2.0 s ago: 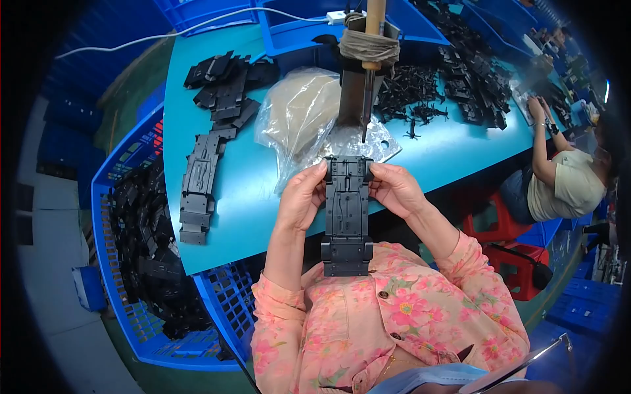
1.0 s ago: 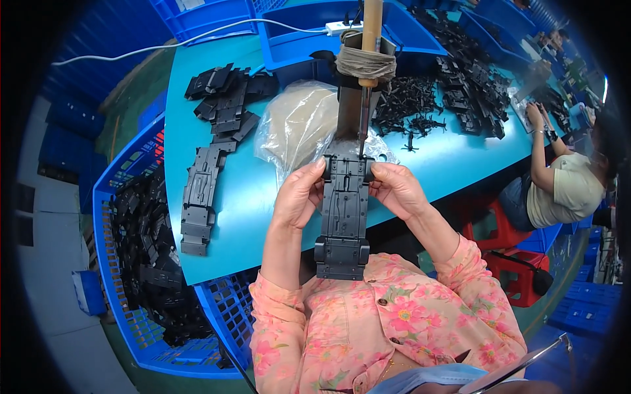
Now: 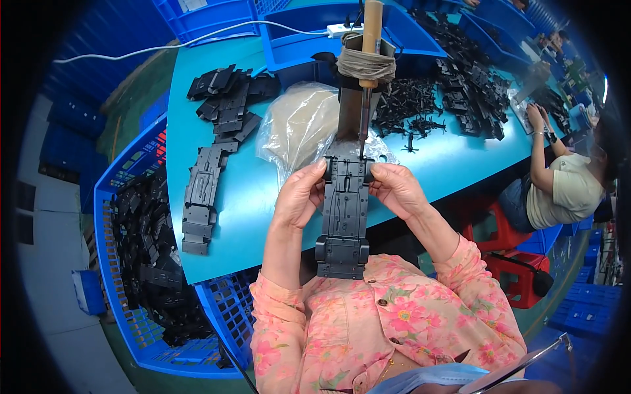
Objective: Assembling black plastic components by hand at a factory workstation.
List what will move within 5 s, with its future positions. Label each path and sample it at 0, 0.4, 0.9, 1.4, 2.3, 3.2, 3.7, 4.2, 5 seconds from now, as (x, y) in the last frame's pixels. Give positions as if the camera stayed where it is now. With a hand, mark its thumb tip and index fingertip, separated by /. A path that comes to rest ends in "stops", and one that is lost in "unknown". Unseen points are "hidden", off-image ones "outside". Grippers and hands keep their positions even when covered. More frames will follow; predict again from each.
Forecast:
black plastic toy car chassis: (344, 216) (344, 217) (344, 216) (345, 216) (346, 215) (346, 218) (346, 218) (347, 217) (371, 200)

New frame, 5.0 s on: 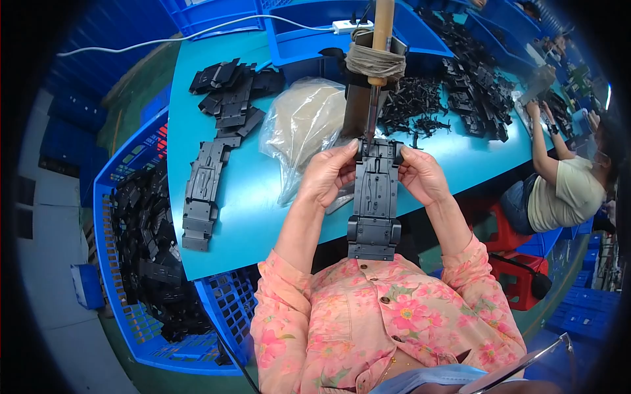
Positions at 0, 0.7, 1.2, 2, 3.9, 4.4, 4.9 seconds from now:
black plastic toy car chassis: (376, 198) (378, 196) (376, 197) (376, 197) (375, 196) (371, 194) (354, 192)
left hand: (354, 143)/(359, 151) (356, 139)/(364, 147) (355, 139)/(363, 148) (356, 138)/(363, 148) (357, 140)/(364, 149) (353, 139)/(359, 147) (337, 138)/(341, 146)

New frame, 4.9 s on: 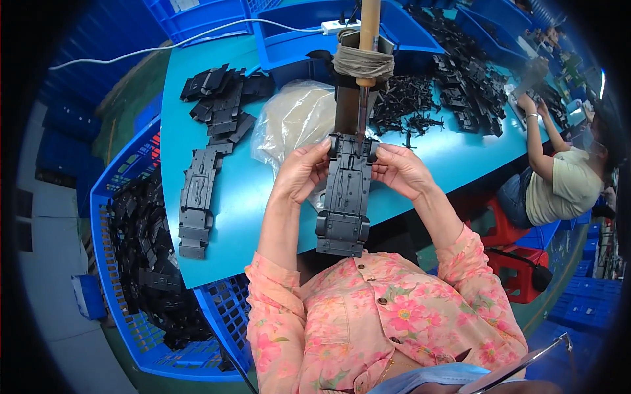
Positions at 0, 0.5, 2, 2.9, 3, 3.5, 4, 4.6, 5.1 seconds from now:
black plastic toy car chassis: (347, 194) (343, 195) (344, 240) (325, 251) (325, 253) (324, 255) (325, 255) stops
left hand: (328, 140)/(332, 148) (322, 146)/(328, 151) (324, 193)/(344, 199) (308, 214)/(313, 189) (296, 216)/(314, 189) (280, 205)/(324, 188) (281, 205)/(326, 189) (284, 207)/(325, 192) (287, 207)/(326, 192)
right hand: (380, 149)/(369, 150) (376, 152)/(367, 152) (372, 216)/(359, 203) (337, 225)/(325, 208) (334, 224)/(323, 207) (331, 219)/(325, 213) (328, 222)/(328, 216) stops

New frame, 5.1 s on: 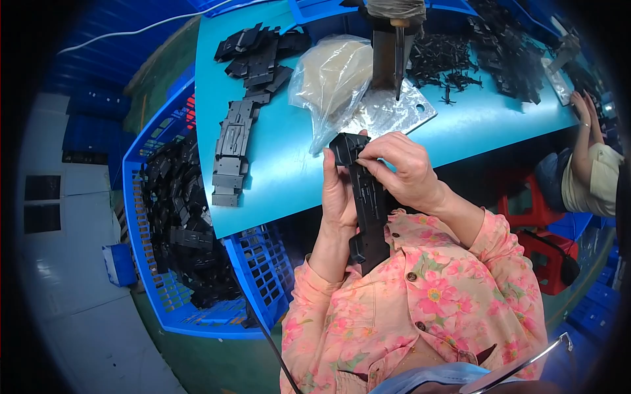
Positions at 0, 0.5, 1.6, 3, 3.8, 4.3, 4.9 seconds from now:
black plastic toy car chassis: (366, 201) (365, 202) (364, 187) (382, 184) (391, 172) (389, 154) (379, 143)
left hand: (323, 149)/(364, 136) (325, 150)/(357, 135) (353, 149)/(333, 131) (391, 157)/(355, 125) (366, 125)/(373, 126) (363, 106)/(371, 111) (355, 88)/(368, 96)
right hand: (369, 162)/(368, 156) (368, 161)/(368, 156) (374, 164)/(363, 159) (401, 146)/(392, 142) (411, 123)/(402, 124) (410, 105)/(400, 110) (409, 95)/(398, 99)

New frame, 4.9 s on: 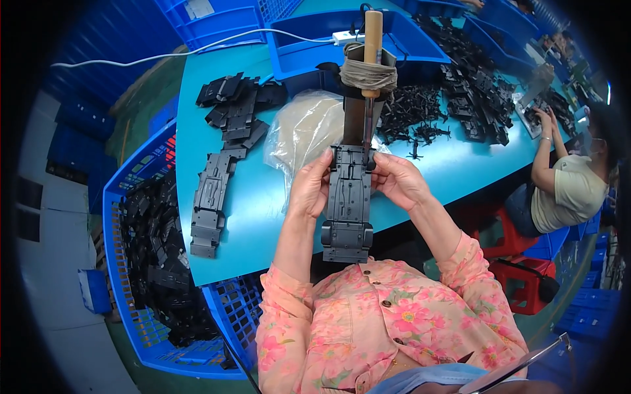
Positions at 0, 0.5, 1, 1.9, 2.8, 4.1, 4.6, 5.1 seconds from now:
black plastic toy car chassis: (348, 202) (347, 202) (347, 200) (347, 200) (347, 200) (349, 201) (345, 229) (452, 139)

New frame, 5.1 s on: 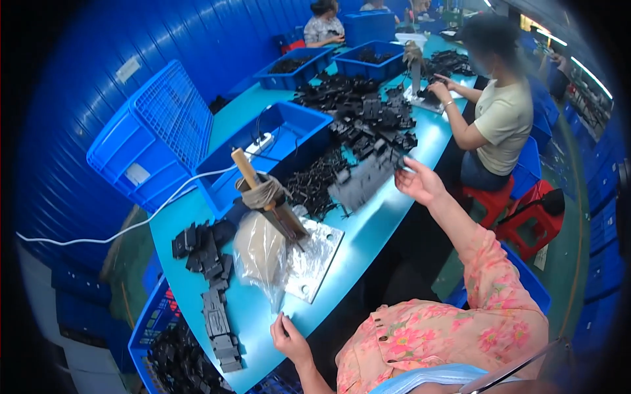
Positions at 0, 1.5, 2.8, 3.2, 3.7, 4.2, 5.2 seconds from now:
black plastic toy car chassis: (217, 320) (217, 320) (233, 313) (233, 310) (233, 307) (237, 318) (303, 311)
small black plastic axle piece: (345, 209) (345, 209) (345, 209) (345, 209) (345, 209) (345, 209) (353, 234)
left hand: (284, 320)/(282, 315) (280, 324)/(275, 321) (237, 322)/(222, 327) (236, 319)/(219, 324) (239, 315)/(216, 313) (229, 323)/(226, 319) (298, 313)/(291, 305)
right hand: (406, 159)/(400, 162) (376, 208)/(373, 205) (379, 201)/(376, 198) (374, 207)/(372, 204) (374, 208)/(372, 205) (370, 210)/(367, 205) (363, 223)/(359, 217)

